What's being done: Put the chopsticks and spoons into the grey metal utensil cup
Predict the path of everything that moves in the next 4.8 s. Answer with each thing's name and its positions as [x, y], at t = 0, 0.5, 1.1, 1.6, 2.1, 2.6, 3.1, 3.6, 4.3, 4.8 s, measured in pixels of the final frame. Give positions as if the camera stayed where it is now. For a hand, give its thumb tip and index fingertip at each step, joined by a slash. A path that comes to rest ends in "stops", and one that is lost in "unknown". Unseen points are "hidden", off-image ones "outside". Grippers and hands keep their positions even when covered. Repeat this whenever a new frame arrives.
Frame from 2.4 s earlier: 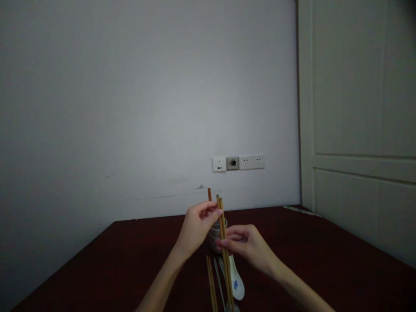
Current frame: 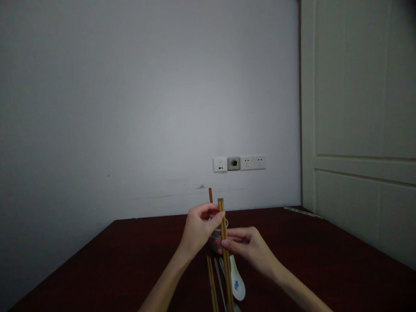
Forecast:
left hand: [224, 212]/[223, 213] [226, 212]/[226, 216] [227, 213]/[228, 217] [228, 217]/[229, 221] [231, 220]/[234, 216] [230, 220]/[233, 218] [229, 221]/[232, 220] [224, 217]/[227, 219] stops
right hand: [224, 242]/[217, 242] [224, 242]/[220, 247] [223, 244]/[217, 240] [237, 222]/[229, 217] [228, 212]/[222, 206] [227, 212]/[221, 208] [227, 213]/[222, 208] [232, 219]/[224, 221] [221, 245]/[216, 247] [222, 245]/[216, 247]

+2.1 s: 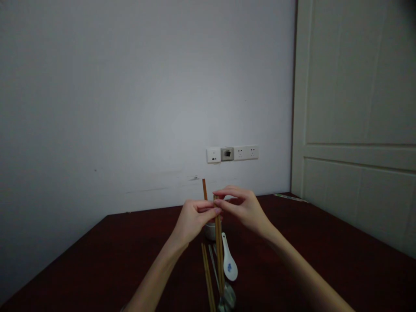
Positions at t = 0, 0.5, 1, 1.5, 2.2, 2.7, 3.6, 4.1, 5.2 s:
left hand: [222, 210]/[225, 206] [221, 210]/[224, 207] [221, 211]/[224, 210] [215, 207]/[218, 209] stops
right hand: [219, 202]/[213, 196] [218, 203]/[212, 198] [218, 203]/[213, 199] [223, 209]/[216, 211] [213, 235]/[207, 236] [213, 235]/[208, 237] [213, 236]/[209, 237] [212, 237]/[211, 236] [213, 231]/[210, 226]

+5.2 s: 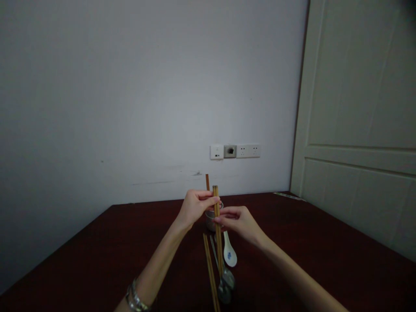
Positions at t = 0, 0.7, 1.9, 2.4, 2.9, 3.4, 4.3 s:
pair of light wooden chopsticks: [218, 231] [219, 236] [221, 241] [221, 243] [219, 239] [220, 195] [213, 195]
left hand: [221, 198]/[221, 201] [224, 202]/[226, 202] [225, 204]/[226, 206] [226, 205]/[226, 206] [224, 204]/[223, 199] [190, 189]/[192, 190] [183, 210]/[184, 211]
right hand: [218, 219]/[214, 215] [218, 193]/[214, 190] [220, 226]/[220, 224] [219, 226]/[220, 226] [218, 223]/[218, 223] [219, 183]/[220, 184] [211, 184]/[212, 185]

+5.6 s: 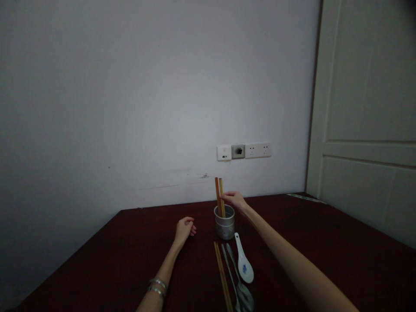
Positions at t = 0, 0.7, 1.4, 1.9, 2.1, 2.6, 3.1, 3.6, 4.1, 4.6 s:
pair of light wooden chopsticks: [223, 278] [223, 278] [223, 278] [223, 278] [223, 278] [223, 278] [224, 282] [224, 284] [217, 258] [222, 228]
left hand: [192, 223]/[194, 220] [192, 223]/[195, 222] [193, 222]/[195, 222] [198, 225]/[198, 226] [198, 230]/[199, 231] [212, 247]/[210, 249] [223, 257]/[218, 256] [223, 257]/[218, 255] [218, 228]/[215, 235] [226, 201]/[223, 207]
right hand: [221, 196]/[221, 197] [220, 199]/[221, 198] [241, 212]/[239, 209] [256, 232]/[251, 228] [259, 236]/[254, 230] [261, 242]/[255, 232] [262, 243]/[256, 233] [262, 244]/[256, 233] [260, 232]/[254, 218] [234, 234]/[223, 216]

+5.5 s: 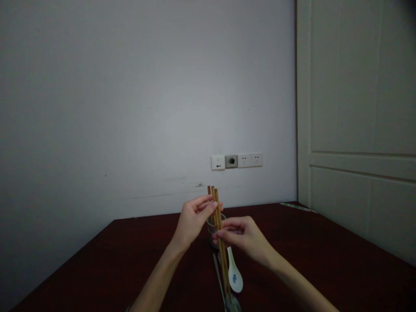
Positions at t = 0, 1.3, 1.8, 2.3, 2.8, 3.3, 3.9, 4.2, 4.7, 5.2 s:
pair of light wooden chopsticks: [221, 244] [220, 245] [220, 244] [220, 245] [221, 248] [218, 245] [222, 249] [222, 250] stops
left hand: [217, 203]/[216, 197] [219, 207]/[217, 205] [219, 207]/[217, 205] [220, 207]/[217, 206] [222, 207]/[220, 208] [219, 207]/[221, 209] [224, 213]/[229, 212] [225, 214]/[229, 215] [227, 215]/[231, 213] [224, 213]/[227, 212]
right hand: [219, 233]/[214, 234] [216, 235]/[215, 233] [217, 237]/[215, 234] [217, 237]/[213, 236] [217, 237]/[213, 234] [231, 225]/[222, 215] [222, 203]/[218, 199] [220, 203]/[218, 201] [221, 202]/[219, 203] [225, 199]/[221, 195]

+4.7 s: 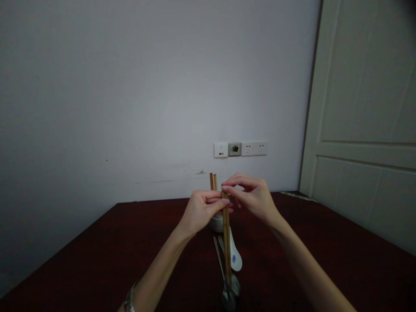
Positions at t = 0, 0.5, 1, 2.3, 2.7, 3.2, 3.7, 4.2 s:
pair of light wooden chopsticks: [227, 236] [224, 237] [221, 239] [220, 234] [227, 186] [221, 183] [220, 196] [220, 198]
left hand: [231, 201]/[236, 200] [229, 199]/[231, 198] [224, 196]/[226, 198] [219, 197]/[214, 180] [185, 197]/[184, 194] [182, 210]/[184, 209] stops
right hand: [226, 188]/[224, 189] [230, 185]/[226, 181] [223, 225]/[217, 223] [220, 223]/[218, 225] [227, 181]/[226, 182] [220, 176]/[221, 177] [219, 190]/[219, 191] [218, 194]/[219, 195]

